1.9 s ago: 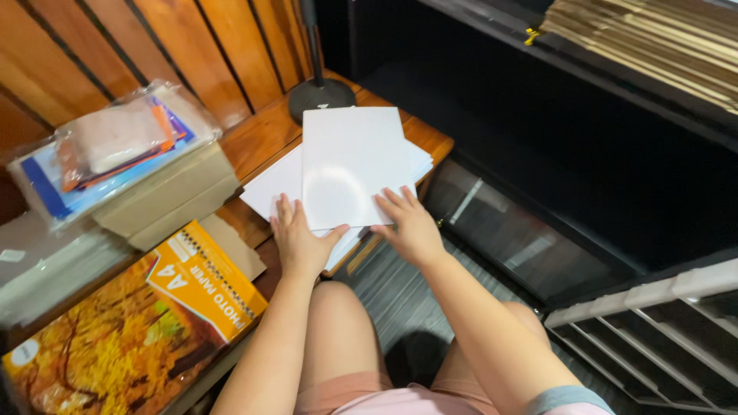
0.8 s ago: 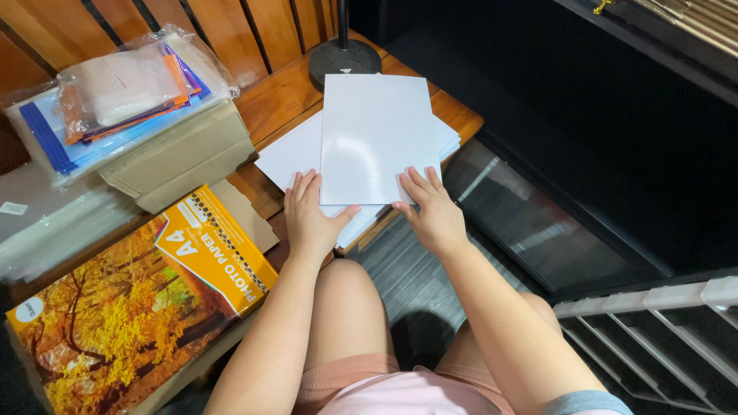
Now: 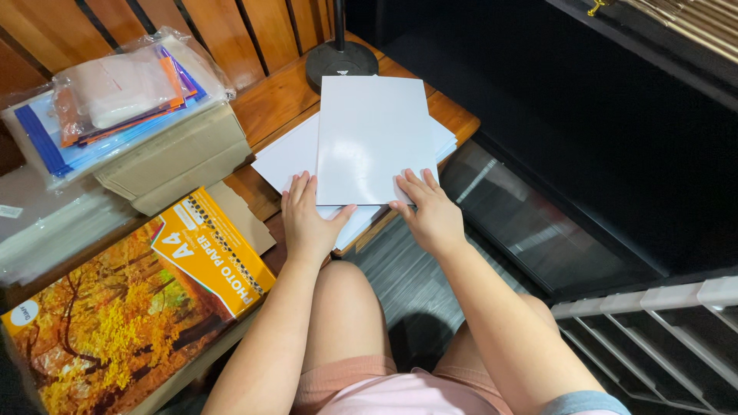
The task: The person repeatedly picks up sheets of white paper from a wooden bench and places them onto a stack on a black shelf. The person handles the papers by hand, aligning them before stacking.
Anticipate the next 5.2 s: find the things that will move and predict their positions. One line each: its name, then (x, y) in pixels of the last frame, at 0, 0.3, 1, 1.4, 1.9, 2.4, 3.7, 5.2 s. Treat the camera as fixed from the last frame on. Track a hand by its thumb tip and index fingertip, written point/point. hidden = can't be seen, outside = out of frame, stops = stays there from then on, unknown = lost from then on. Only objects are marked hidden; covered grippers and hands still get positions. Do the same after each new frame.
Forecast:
glossy white paper sheet: (375, 139) (374, 139) (375, 139) (376, 139) (375, 138) (380, 138) (383, 147) (393, 140)
left hand: (356, 207)/(314, 179) (355, 210)/(314, 180) (354, 208)/(315, 179) (354, 209)/(314, 177) (357, 208)/(329, 176) (354, 209)/(332, 172) (346, 212)/(335, 181) (374, 218)/(334, 167)
right hand: (390, 202)/(397, 180) (390, 202)/(397, 181) (390, 201)/(398, 181) (392, 197)/(398, 181) (395, 200)/(408, 182) (430, 186)/(446, 183) (442, 204)/(452, 186) (453, 182)/(460, 169)

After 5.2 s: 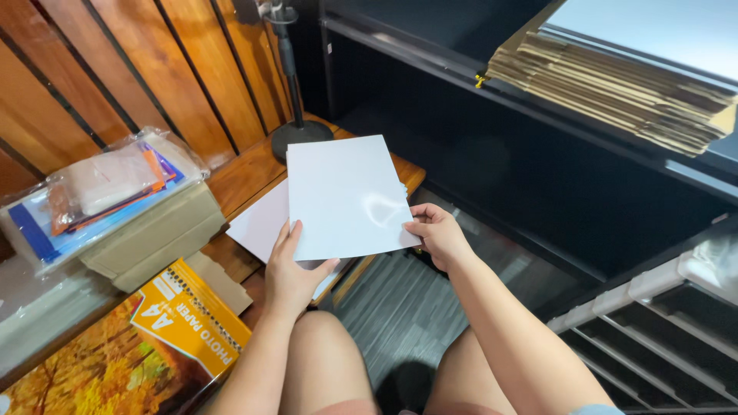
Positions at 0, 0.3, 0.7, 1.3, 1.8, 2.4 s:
glossy white paper sheet: (346, 196) (366, 142) (469, 32) outside outside (677, 6)
left hand: (337, 263)/(297, 224) (347, 222)/(299, 171) (426, 124)/(376, 51) (602, 32)/outside (614, 38)/outside (609, 42)/outside
right hand: (402, 224)/(407, 213) (438, 181)/(442, 166) (563, 90)/(579, 66) outside outside (736, 52)/outside

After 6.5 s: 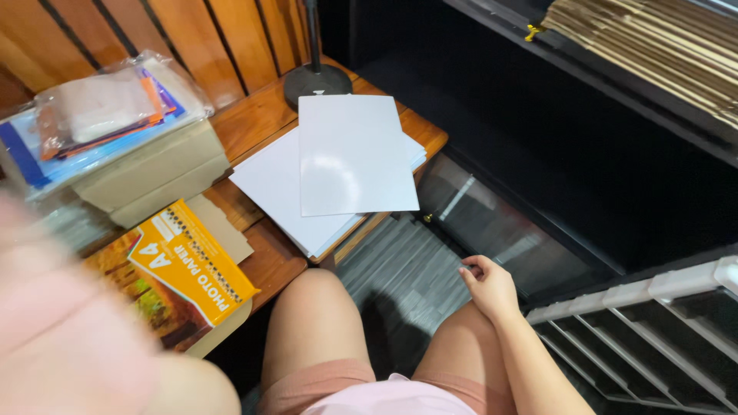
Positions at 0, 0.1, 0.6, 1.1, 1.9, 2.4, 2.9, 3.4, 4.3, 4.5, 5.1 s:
glossy white paper sheet: (354, 153) (354, 153) (354, 153) (351, 152) (348, 146) (350, 150) (351, 150) (351, 149) outside outside outside
right hand: (461, 272)/(462, 265) (462, 272)/(462, 267) (454, 251)/(453, 253) (419, 197)/(421, 190) (411, 185)/(414, 177) (405, 193)/(409, 183) (401, 195)/(406, 184) (402, 193)/(408, 177) (572, 57)/(594, 24) (689, 17)/outside outside

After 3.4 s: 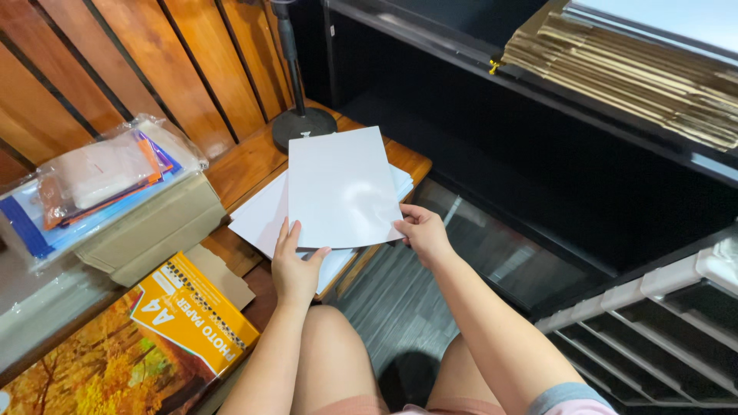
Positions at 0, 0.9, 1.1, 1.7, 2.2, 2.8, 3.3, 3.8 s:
glossy white paper sheet: (341, 188) (441, 31) outside outside outside outside outside outside
left hand: (330, 252)/(298, 225) (399, 121)/(354, 68) (468, 69)/(430, 2) (627, 2)/outside (632, 0)/outside (617, 13)/outside (615, 14)/outside (616, 14)/outside
right hand: (394, 223)/(398, 207) (529, 96)/(544, 65) (621, 56)/(645, 22) outside outside outside outside outside

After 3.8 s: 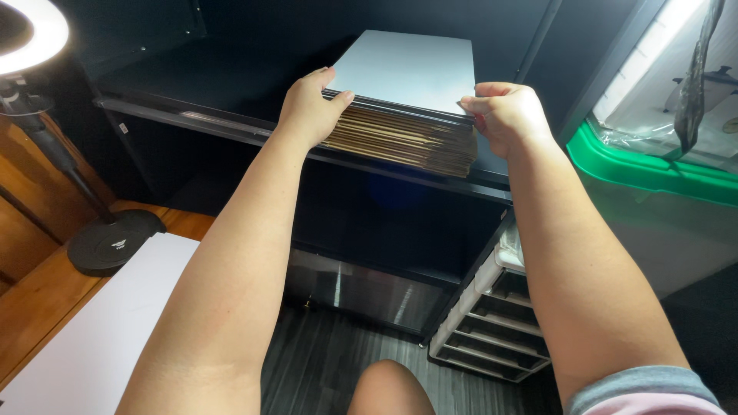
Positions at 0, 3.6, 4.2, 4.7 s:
left hand: (349, 93)/(330, 67) (164, 371)/(151, 356) (159, 374)/(168, 350) (155, 377)/(157, 352)
right hand: (460, 102)/(474, 89) (397, 265)/(384, 278) (317, 382)/(342, 370) (286, 393)/(311, 380)

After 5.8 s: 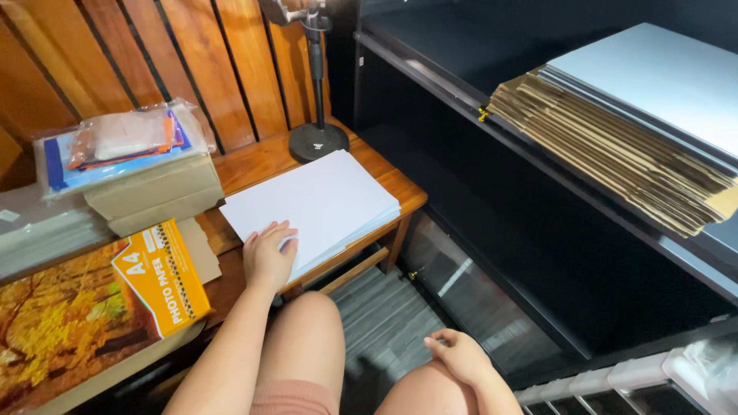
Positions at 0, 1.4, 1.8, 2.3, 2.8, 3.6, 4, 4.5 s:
white paper sheet: (311, 211) (311, 211) (309, 213) (310, 214) (310, 212) (321, 211) (337, 210) (339, 208)
left hand: (293, 241)/(297, 234) (285, 247)/(292, 234) (248, 225)/(234, 208) (248, 221)/(231, 200) (251, 210)/(230, 197) (262, 242)/(239, 224) (283, 262)/(264, 244) (304, 268)/(295, 231)
right hand: (425, 340)/(427, 345) (356, 284)/(355, 292) (318, 258)/(327, 262) (310, 256)/(321, 260) (293, 263)/(302, 274) (330, 267)/(336, 273) (371, 264)/(381, 259) (354, 277)/(372, 249)

